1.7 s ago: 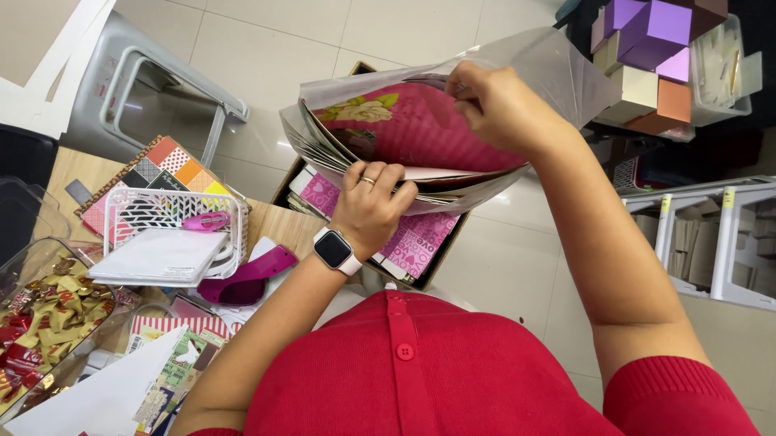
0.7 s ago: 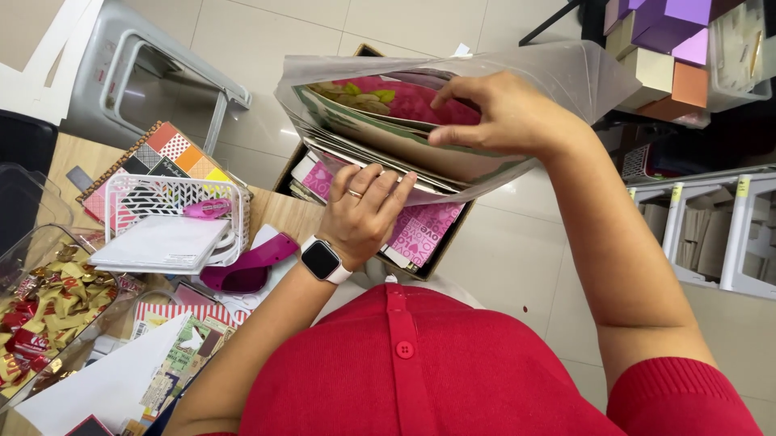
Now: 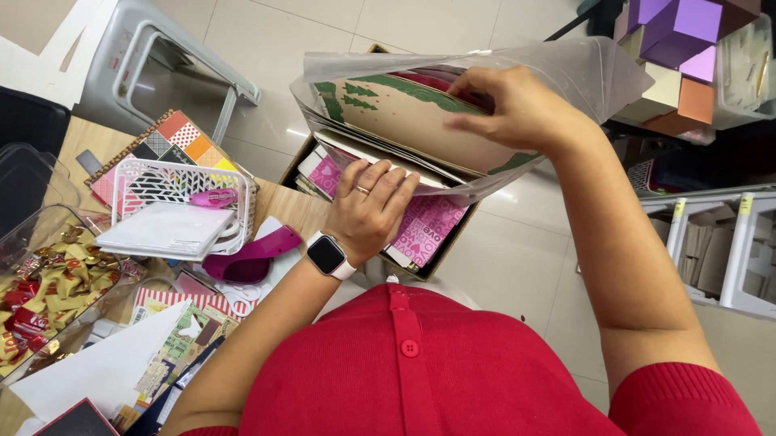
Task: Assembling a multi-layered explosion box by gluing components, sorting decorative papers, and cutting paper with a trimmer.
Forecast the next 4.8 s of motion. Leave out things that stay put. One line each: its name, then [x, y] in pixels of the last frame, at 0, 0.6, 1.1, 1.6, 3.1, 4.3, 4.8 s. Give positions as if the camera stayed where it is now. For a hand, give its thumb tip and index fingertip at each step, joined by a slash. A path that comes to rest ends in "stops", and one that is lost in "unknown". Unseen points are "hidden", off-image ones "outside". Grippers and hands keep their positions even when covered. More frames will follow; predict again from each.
long red-and-white striped paper sheet: hidden hidden hidden hidden [406, 106] [406, 106] [389, 140]
left hand: [400, 190]/[416, 174] [406, 189]/[416, 176] [409, 189]/[418, 172] [409, 183]/[414, 176] [405, 193]/[408, 185] [410, 183]/[417, 197] [409, 169]/[409, 178]
right hand: [451, 129]/[451, 98] [471, 95]/[456, 88] [479, 86]/[459, 78] [457, 109]/[456, 79] [478, 81]/[456, 71] [469, 97]/[474, 89] [439, 111]/[443, 105]

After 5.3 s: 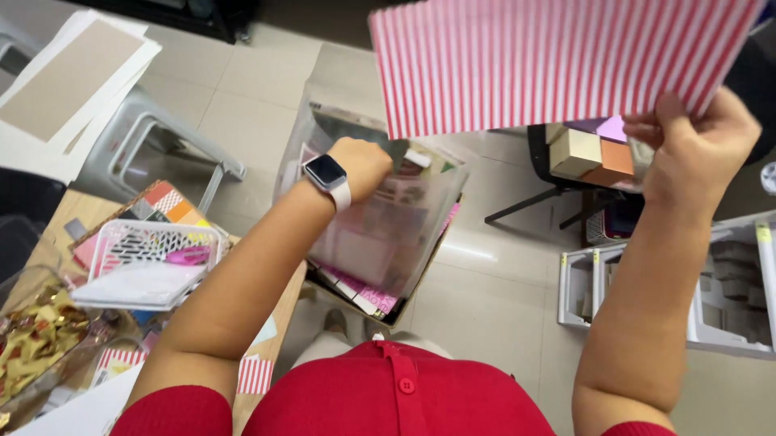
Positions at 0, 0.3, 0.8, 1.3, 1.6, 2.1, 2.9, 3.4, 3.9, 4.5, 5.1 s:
clear plastic bag of decorative papers: [373, 203] [380, 208] [362, 215] stops
long red-and-white striped paper sheet: [558, 63] [578, 132] [564, 211] [263, 419] outside outside outside outside outside outside outside
left hand: [367, 175]/[375, 181] [369, 148]/[377, 156] [370, 172]/[397, 167] [191, 434]/[142, 396] outside outside outside outside outside outside outside
right hand: [661, 93]/[658, 97] [636, 185]/[641, 185] [572, 226]/[580, 222] [408, 281]/[408, 276] [237, 434]/[230, 424] outside outside outside outside outside outside

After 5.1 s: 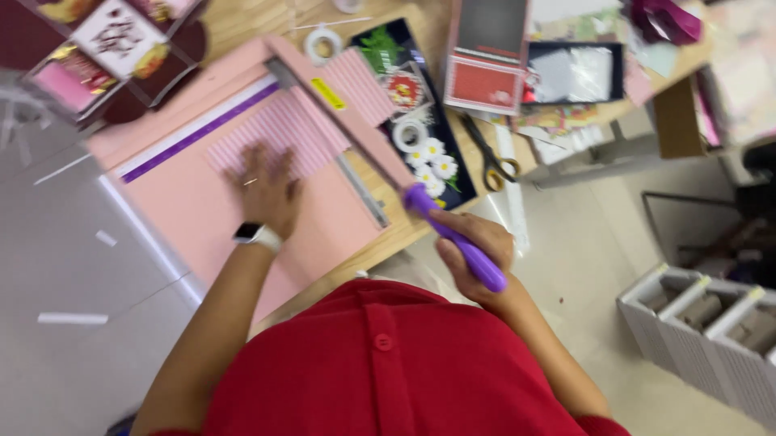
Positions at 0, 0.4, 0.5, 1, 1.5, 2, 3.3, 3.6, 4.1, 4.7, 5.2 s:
long red-and-white striped paper sheet: [303, 121] [332, 114] [333, 111] [345, 79] [349, 82] [346, 83] [339, 75] [371, 59] stops
pink paper trimmer blade arm with purple handle: [386, 163] [359, 165] [358, 160] [346, 150] [343, 148] [341, 147] [365, 164] [362, 158] [349, 154] [340, 155] [348, 147]
left hand: [301, 179]/[291, 146] [291, 166]/[274, 133] [288, 167]/[270, 131] [303, 138]/[272, 106] [294, 136]/[274, 104] [295, 135]/[273, 103] [295, 130]/[274, 94] [301, 123]/[284, 86] [284, 132]/[283, 105] [244, 135]/[244, 101] [296, 164]/[264, 110]
right hand: [440, 243]/[429, 214] [444, 239]/[438, 216] [451, 236]/[445, 214] [454, 219]/[454, 197] [450, 228]/[451, 207] [440, 235]/[442, 210] [452, 254]/[432, 212] [413, 256]/[415, 242] [473, 266]/[436, 221] [470, 285]/[441, 229] [460, 304]/[439, 224]

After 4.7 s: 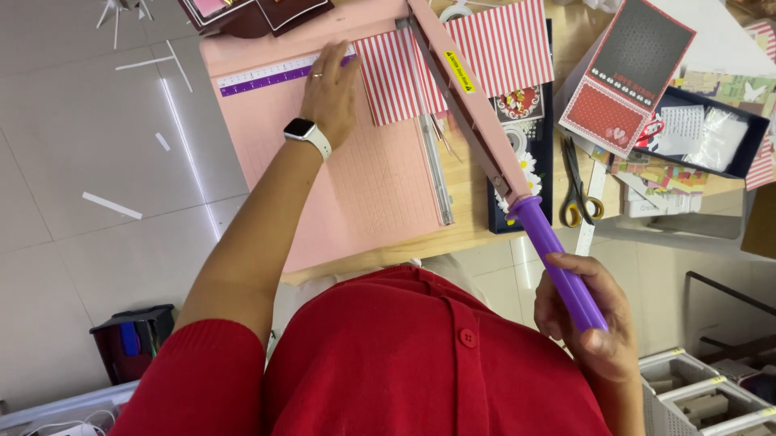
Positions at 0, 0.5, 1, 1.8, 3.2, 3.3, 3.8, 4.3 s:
pink paper trimmer blade arm with purple handle: [502, 160] [501, 157] [499, 162] [499, 160] [496, 158] [497, 159] [493, 170] [461, 167]
small red-and-white striped paper piece: [390, 75] [394, 73] [385, 80] [386, 64] [394, 60] [395, 58] [399, 60] [390, 66]
left hand: [350, 93]/[363, 58] [390, 138]/[376, 73] [394, 144]/[371, 81] [380, 102]/[377, 76] [389, 87]/[388, 66] [389, 87]/[388, 65] [383, 97]/[414, 51] [392, 99]/[393, 67]
right hand: [582, 336]/[550, 263] [547, 345]/[546, 256] [551, 351]/[547, 238] [575, 346]/[541, 261] [599, 316]/[537, 266] [609, 308]/[536, 265] [541, 288]/[531, 235] [485, 261]/[487, 248]

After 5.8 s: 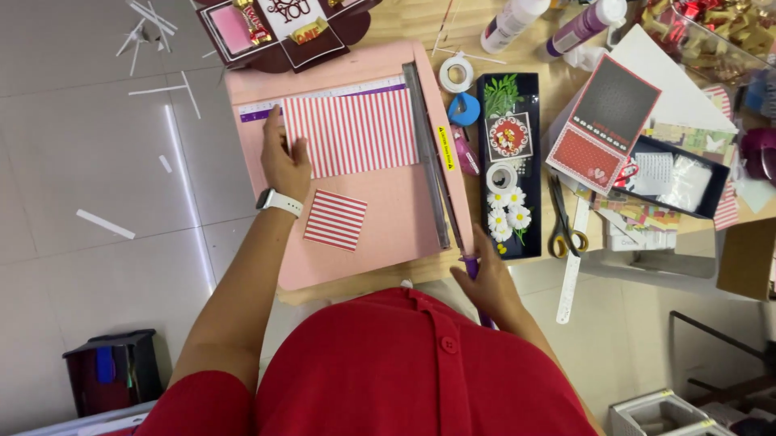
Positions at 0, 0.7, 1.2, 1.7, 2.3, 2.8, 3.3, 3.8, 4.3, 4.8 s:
long red-and-white striped paper sheet: [349, 133] [356, 131] [417, 114] [416, 122] [413, 132] [415, 127] [418, 116] [419, 115] [433, 116] [434, 117]
pink paper trimmer blade arm with purple handle: [456, 191] [490, 188] [486, 185] [485, 174] [482, 174] [483, 177] [485, 178] [495, 194] stops
left hand: [303, 140]/[278, 107] [324, 148]/[310, 132] [389, 131]/[367, 105] [390, 154]/[375, 108] [392, 163]/[395, 122] [403, 163]/[391, 117] [410, 149]/[389, 102] [414, 152]/[392, 106] [406, 144]/[397, 106] [406, 144]/[398, 106]
right hand: [457, 269]/[473, 229] [568, 310]/[544, 296] [569, 312]/[545, 297] [569, 310]/[547, 292] [568, 313]/[544, 291] [590, 307]/[537, 273] [589, 314]/[541, 258] [519, 201]/[488, 179] [458, 150]/[451, 134] [472, 164]/[470, 148]

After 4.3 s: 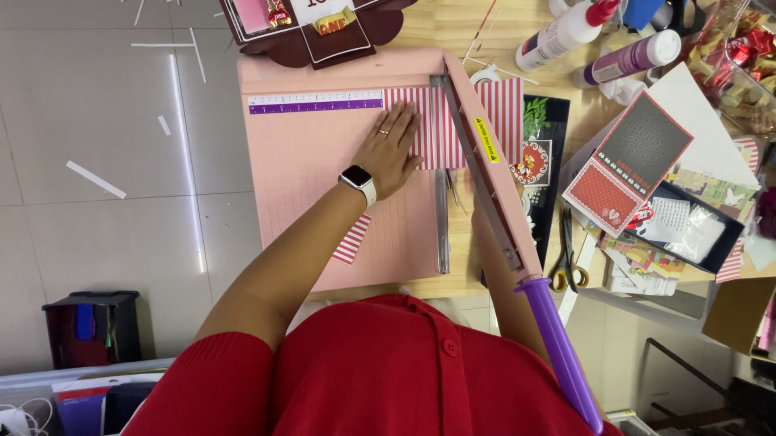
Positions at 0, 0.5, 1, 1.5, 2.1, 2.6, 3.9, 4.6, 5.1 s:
long red-and-white striped paper sheet: [453, 126] [455, 128] [452, 127] [450, 125] [448, 123] [478, 121] stops
pink paper trimmer blade arm with purple handle: [515, 236] [515, 236] [515, 236] [515, 236] [482, 234] [501, 250] [500, 242] stops
small red-and-white striped paper piece: hidden hidden hidden hidden hidden [421, 129] [403, 127] [419, 119] [416, 118]
left hand: [423, 158]/[419, 116] [423, 159]/[420, 116] [419, 153]/[419, 114] [418, 153]/[419, 113] [419, 152]/[432, 115] [422, 152]/[421, 113] [420, 153]/[396, 117] [407, 142]/[405, 114] [407, 141]/[401, 114]
right hand: [475, 170]/[470, 152] [489, 189]/[489, 171] [463, 160]/[473, 142] [488, 171]/[499, 153] [484, 319]/[500, 266] [538, 353]/[529, 289] [573, 387]/[537, 368] stops

